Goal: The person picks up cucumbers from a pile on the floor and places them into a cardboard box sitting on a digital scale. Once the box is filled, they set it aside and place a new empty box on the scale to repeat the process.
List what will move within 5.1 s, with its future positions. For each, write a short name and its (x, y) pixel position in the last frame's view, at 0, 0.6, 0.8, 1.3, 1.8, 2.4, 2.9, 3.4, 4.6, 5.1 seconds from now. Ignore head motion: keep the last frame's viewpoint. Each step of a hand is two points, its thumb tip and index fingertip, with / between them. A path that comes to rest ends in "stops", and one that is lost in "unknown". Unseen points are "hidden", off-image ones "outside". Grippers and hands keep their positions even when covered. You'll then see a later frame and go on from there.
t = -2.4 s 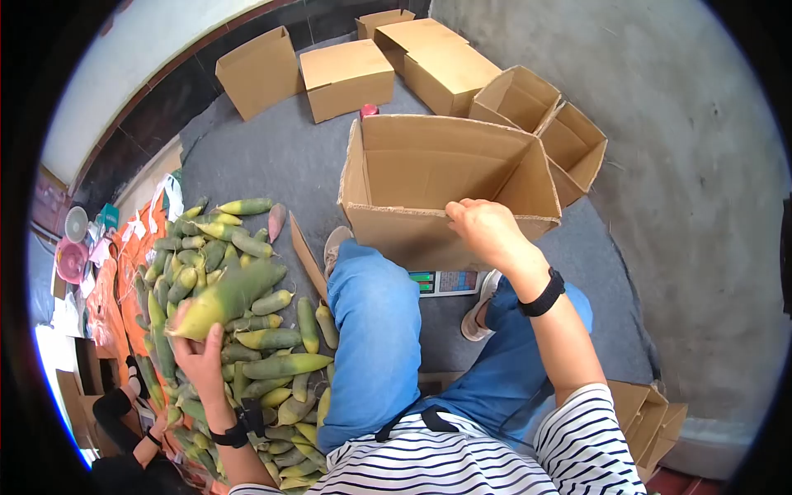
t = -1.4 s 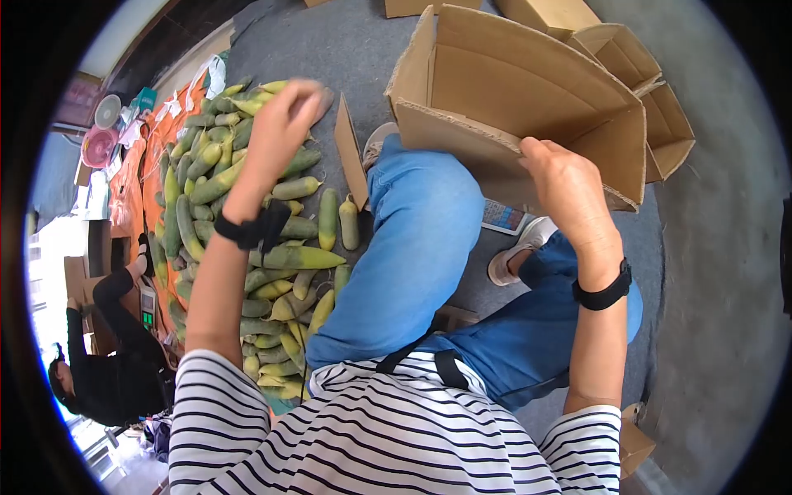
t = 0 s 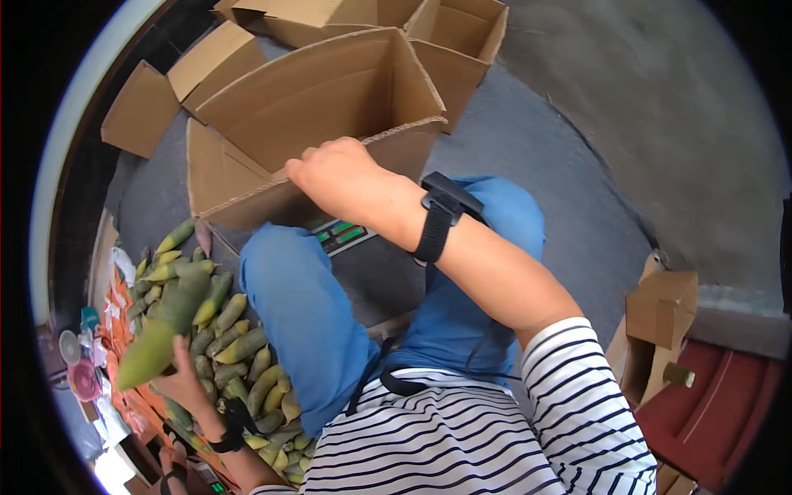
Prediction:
tapered green-yellow cucumber: (165, 328) (295, 147) (309, 151) (309, 151) (309, 151) (309, 151) (309, 151) (309, 151) hidden hidden
long green-yellow cucumber: hidden hidden hidden hidden hidden hidden hidden hidden (134, 170) (290, 148)
left hand: (174, 339)/(155, 337) (275, 143)/(261, 127) (220, 140)/(214, 130) (256, 323)/(249, 323) (279, 309)/(271, 303) (272, 339)/(258, 334) (262, 323)/(248, 319) (275, 323)/(262, 315) (82, 215)/(72, 182) (218, 231)/(209, 216)
right hand: (311, 180)/(306, 176) (315, 180)/(306, 176) (323, 169)/(313, 168) (321, 160)/(315, 159) (312, 156)/(308, 154) (313, 160)/(311, 156) (315, 160)/(311, 156) (322, 160)/(317, 157) stops

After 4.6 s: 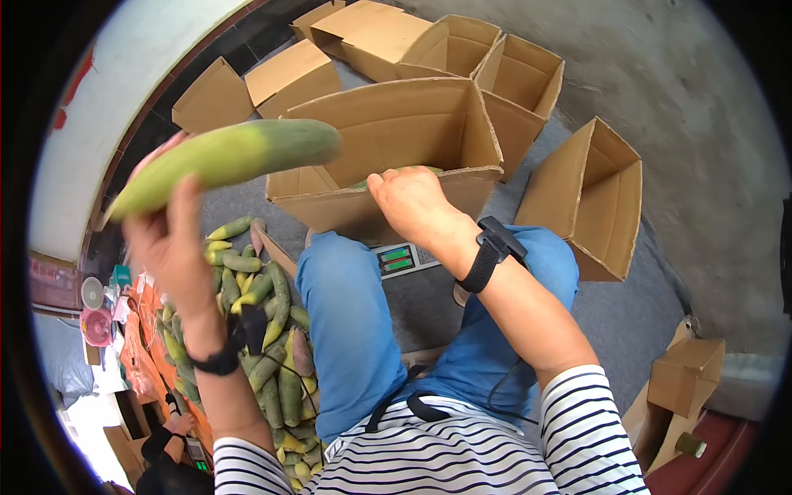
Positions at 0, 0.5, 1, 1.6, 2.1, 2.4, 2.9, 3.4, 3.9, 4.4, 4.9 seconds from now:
open cardboard box: (582, 198) (582, 198) (582, 198) (572, 153) (543, 161) (560, 141) stops
long green-yellow cucumber: (229, 157) (363, 174) hidden hidden hidden hidden hidden hidden hidden hidden hidden
purplish vegetable: (301, 353) (301, 353) (301, 353) (301, 353) (301, 353) (300, 346) (234, 297) hidden hidden hidden (381, 171)
dull green cucumber: hidden hidden hidden hidden hidden hidden hidden hidden (267, 365) (276, 357) (272, 149)
left hand: (183, 175)/(174, 145) (288, 230)/(282, 215) (310, 359)/(303, 354) (321, 368)/(312, 366) (299, 372)/(288, 366) (311, 357)/(294, 351) (247, 305)/(223, 294) (243, 213)/(232, 197) (266, 383)/(252, 371) (282, 370)/(265, 365) (272, 178)/(250, 138)
right hand: (392, 197)/(386, 191) (389, 195)/(385, 189) (573, 231)/(580, 213) (570, 172)/(576, 157) (525, 124)/(521, 109) (348, 247)/(338, 184) (394, 184)/(399, 174) (397, 186)/(405, 178) (391, 183)/(401, 175) (397, 183)/(404, 174) (397, 186)/(406, 178)

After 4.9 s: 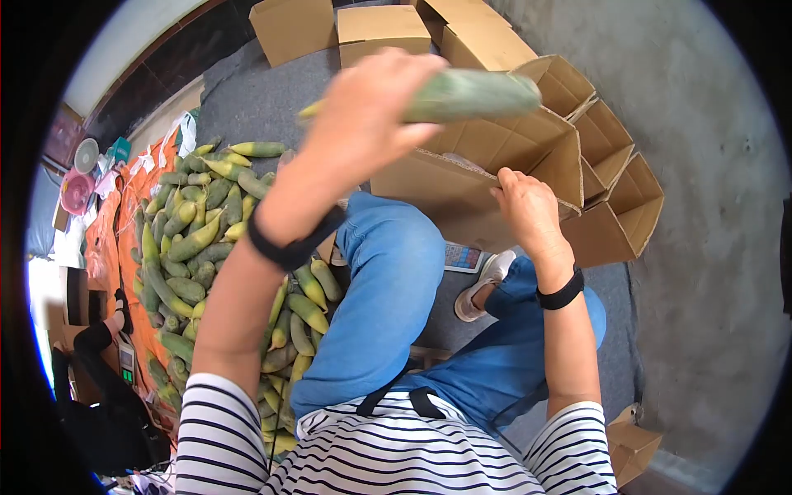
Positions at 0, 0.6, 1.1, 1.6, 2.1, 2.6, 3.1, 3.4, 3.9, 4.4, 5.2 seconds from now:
large green cucumber with yellow tip: (275, 309) (275, 309) (270, 307) (291, 312) (230, 248) (470, 113) (413, 149) hidden hidden hidden hidden
left hand: (425, 124)/(434, 73) (255, 314)/(245, 304) (274, 315)/(262, 304) (286, 328)/(276, 309) (234, 258)/(199, 219) (477, 76)/(457, 68) (345, 153)/(343, 142) (147, 190)/(178, 171) (224, 274)/(238, 276) (269, 281)/(260, 264) (285, 287)/(281, 279)

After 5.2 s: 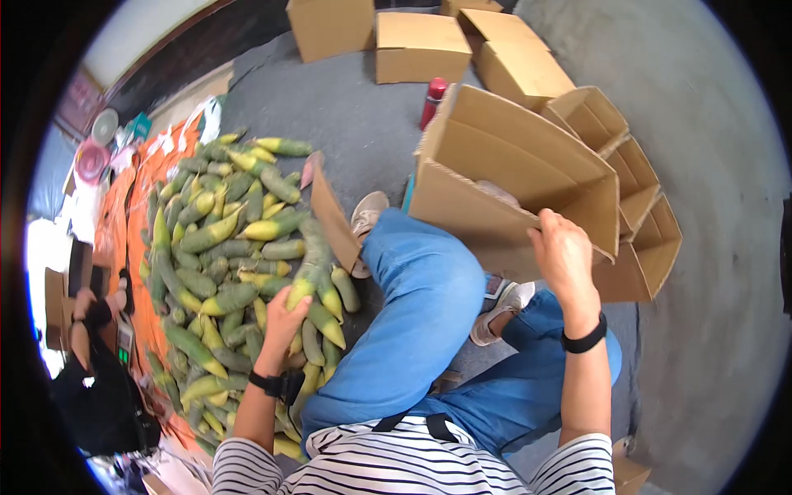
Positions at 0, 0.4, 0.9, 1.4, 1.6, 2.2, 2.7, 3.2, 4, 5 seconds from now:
long curved cucumber: (312, 260) (486, 99) hidden hidden hidden hidden hidden hidden hidden hidden
short dark green cucumber: hidden hidden hidden (249, 338) (256, 340) (265, 198) (517, 205) hidden hidden hidden
green cucumber with yellow tip: (325, 323) (325, 323) (325, 323) (325, 323) (325, 323) (325, 323) (325, 323) (325, 323) (309, 330) (524, 208)
left hand: (309, 300)/(305, 290) (392, 173)/(407, 116) (319, 299)/(314, 282) (268, 346)/(252, 341) (268, 350)/(249, 349) (300, 221)/(259, 178) (452, 188)/(453, 157) (300, 343)/(288, 336) (306, 321)/(310, 326) (499, 185)/(518, 154)

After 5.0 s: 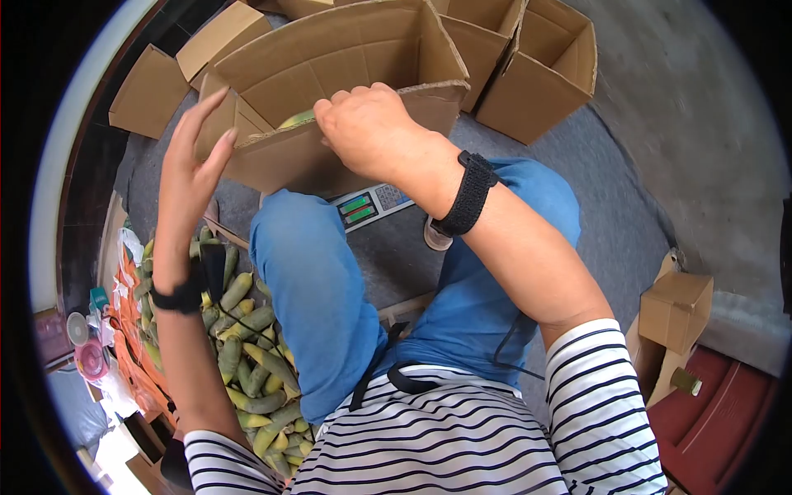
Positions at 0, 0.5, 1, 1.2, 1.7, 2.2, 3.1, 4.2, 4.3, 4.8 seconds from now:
left hand: (231, 138)/(224, 98) (299, 315)/(258, 272) (295, 315)/(253, 275) unknown
right hand: (331, 139)/(336, 119) (300, 112)/(302, 102) (296, 123)/(300, 115) (299, 124)/(304, 114) outside/(242, 487) outside (454, 239)/(461, 261) (467, 236)/(469, 252) (490, 213)/(483, 235) (453, 38)/(480, 41)

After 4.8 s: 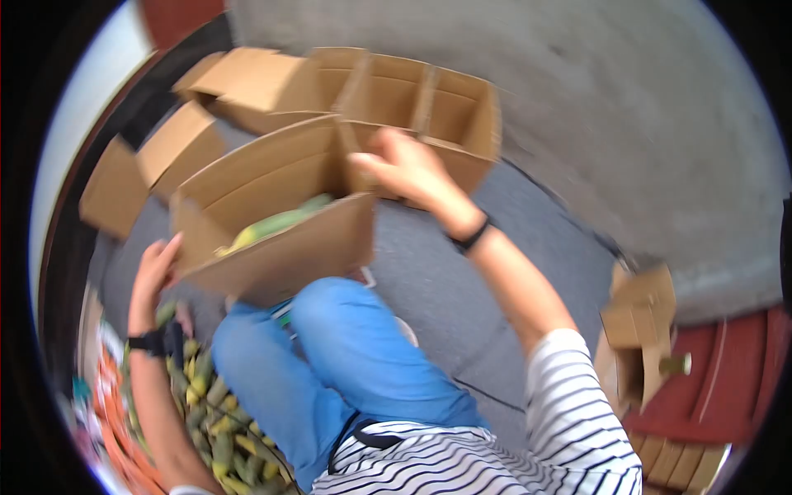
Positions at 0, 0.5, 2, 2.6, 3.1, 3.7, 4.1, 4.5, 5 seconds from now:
large open cardboard box: (275, 213) (284, 212) (578, 352) stops
open cardboard box: (455, 130) (455, 130) (455, 130) (454, 206) (471, 256) (329, 190) (243, 233) (229, 253) (214, 267)
left hand: (177, 239)/(171, 259) (186, 247)/(190, 251) (278, 361)/(267, 333) (275, 365)/(259, 339) (269, 385)/(250, 362) (259, 427)/(213, 392) (254, 434)/(209, 408) (249, 435)/(215, 407) (227, 444)/(215, 441)
right hand: (357, 162)/(380, 153) (362, 164)/(364, 165) (541, 218)/(545, 205) (437, 238)/(445, 237) (499, 295)/(489, 288) (368, 247)/(368, 232) (243, 269)/(238, 251) (234, 275)/(220, 248) (272, 257)/(241, 228)

